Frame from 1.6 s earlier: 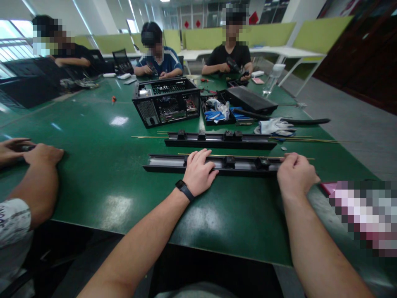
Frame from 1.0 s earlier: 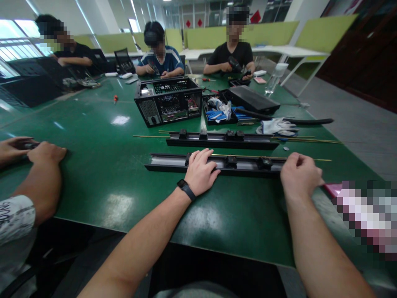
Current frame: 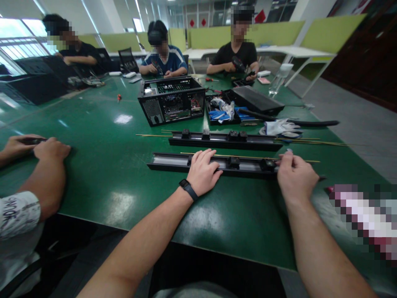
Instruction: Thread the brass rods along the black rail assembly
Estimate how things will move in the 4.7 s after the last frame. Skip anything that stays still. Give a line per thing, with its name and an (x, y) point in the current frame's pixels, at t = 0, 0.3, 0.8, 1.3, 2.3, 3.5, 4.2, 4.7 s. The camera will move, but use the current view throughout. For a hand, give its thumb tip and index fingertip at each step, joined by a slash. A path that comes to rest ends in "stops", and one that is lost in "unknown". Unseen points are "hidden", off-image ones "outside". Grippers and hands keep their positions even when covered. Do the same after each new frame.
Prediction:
thin brass rod: (246, 157) (239, 156) (228, 155) (217, 155) (230, 156) stops

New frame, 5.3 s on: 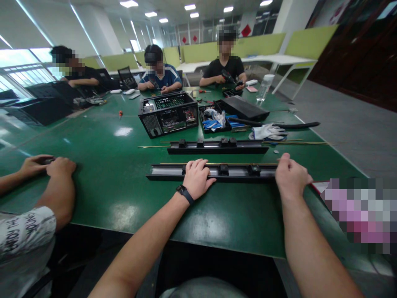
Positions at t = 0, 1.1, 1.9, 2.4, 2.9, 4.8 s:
black rail assembly: (222, 173) (221, 176) (217, 180) (215, 181) (197, 177) (218, 173)
thin brass rod: (222, 164) (221, 167) (217, 170) (215, 171) (215, 171) (227, 165)
left hand: (214, 179)/(209, 177) (213, 183)/(206, 179) (208, 188)/(201, 183) (208, 190)/(200, 186) (186, 186)/(181, 183) (199, 182)/(196, 158)
right hand: (286, 156)/(277, 162) (281, 154)/(270, 167) (291, 154)/(274, 166) unknown

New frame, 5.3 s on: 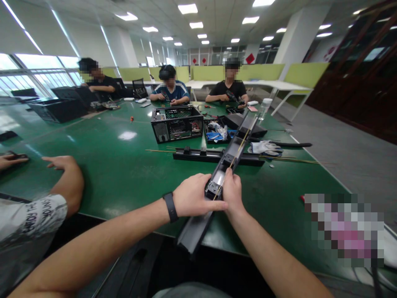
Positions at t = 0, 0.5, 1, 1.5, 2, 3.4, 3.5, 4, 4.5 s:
black rail assembly: (226, 167) (228, 170) (220, 174) (208, 195) (205, 191) (215, 175) stops
thin brass rod: (236, 159) (240, 163) (229, 172) (212, 187) (205, 183) (214, 168) (214, 168) (222, 169) (219, 168)
left hand: (228, 207)/(215, 185) (220, 203)/(211, 182) (210, 200)/(211, 166) (199, 198)/(210, 181) (199, 200)/(200, 182) (220, 183)/(215, 169) (219, 182)/(216, 166) (214, 175)/(210, 164) (214, 176)/(210, 165)
right hand: (228, 165)/(223, 174) (229, 171)/(223, 174) (221, 178)/(222, 178) (210, 196)/(212, 196) (241, 163)/(243, 164) (259, 168)/(259, 173) (261, 169)/(259, 175) (271, 171)/(269, 175) (267, 170)/(265, 175)

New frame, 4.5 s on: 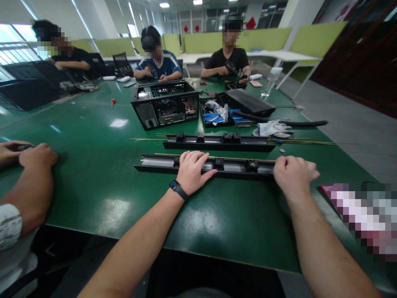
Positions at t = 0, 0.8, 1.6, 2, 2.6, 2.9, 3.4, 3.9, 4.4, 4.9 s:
black rail assembly: (218, 168) (219, 170) (219, 177) stops
thin brass rod: (220, 157) (218, 157) (222, 161) (221, 161) (212, 161) (207, 161) (199, 160) (199, 160) (202, 161) (209, 161)
right hand: (284, 158)/(278, 164) (282, 161)/(278, 164) (287, 165)/(282, 167) (291, 166)/(285, 168) (278, 164)/(273, 171) (271, 164)/(268, 172) (263, 166)/(260, 169) (262, 167)/(261, 167) (267, 165)/(266, 168) (274, 163)/(270, 169)

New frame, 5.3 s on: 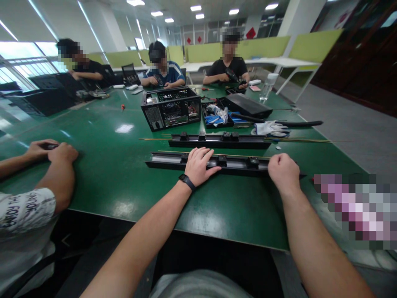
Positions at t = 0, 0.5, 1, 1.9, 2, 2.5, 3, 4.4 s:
thin brass rod: (217, 155) (228, 155) (236, 155) (239, 156) (238, 156) (221, 154) (218, 154) (230, 155)
left hand: (219, 167)/(214, 151) (211, 163)/(206, 151) (212, 164)/(206, 151) (213, 167)/(205, 151) stops
right hand: (273, 155)/(270, 160) (287, 158)/(283, 160) (291, 158)/(291, 156) (292, 157)/(293, 157) (291, 157)/(292, 158) (272, 154)/(271, 159) (268, 155)/(267, 161) (283, 154)/(279, 158)

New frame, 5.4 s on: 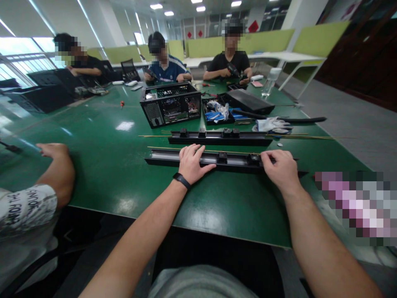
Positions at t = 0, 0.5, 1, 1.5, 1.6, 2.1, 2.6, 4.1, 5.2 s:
thin brass rod: (208, 151) (217, 151) (221, 151) (238, 153) (238, 152) (231, 152) (217, 151) (230, 152) (207, 150)
right hand: (263, 154)/(262, 158) (273, 153)/(271, 157) (276, 153)/(274, 155) (293, 155)/(292, 152) (293, 155)/(293, 152) (286, 152)/(285, 151) (273, 152)/(273, 158) (287, 151)/(287, 151) (261, 155)/(260, 156)

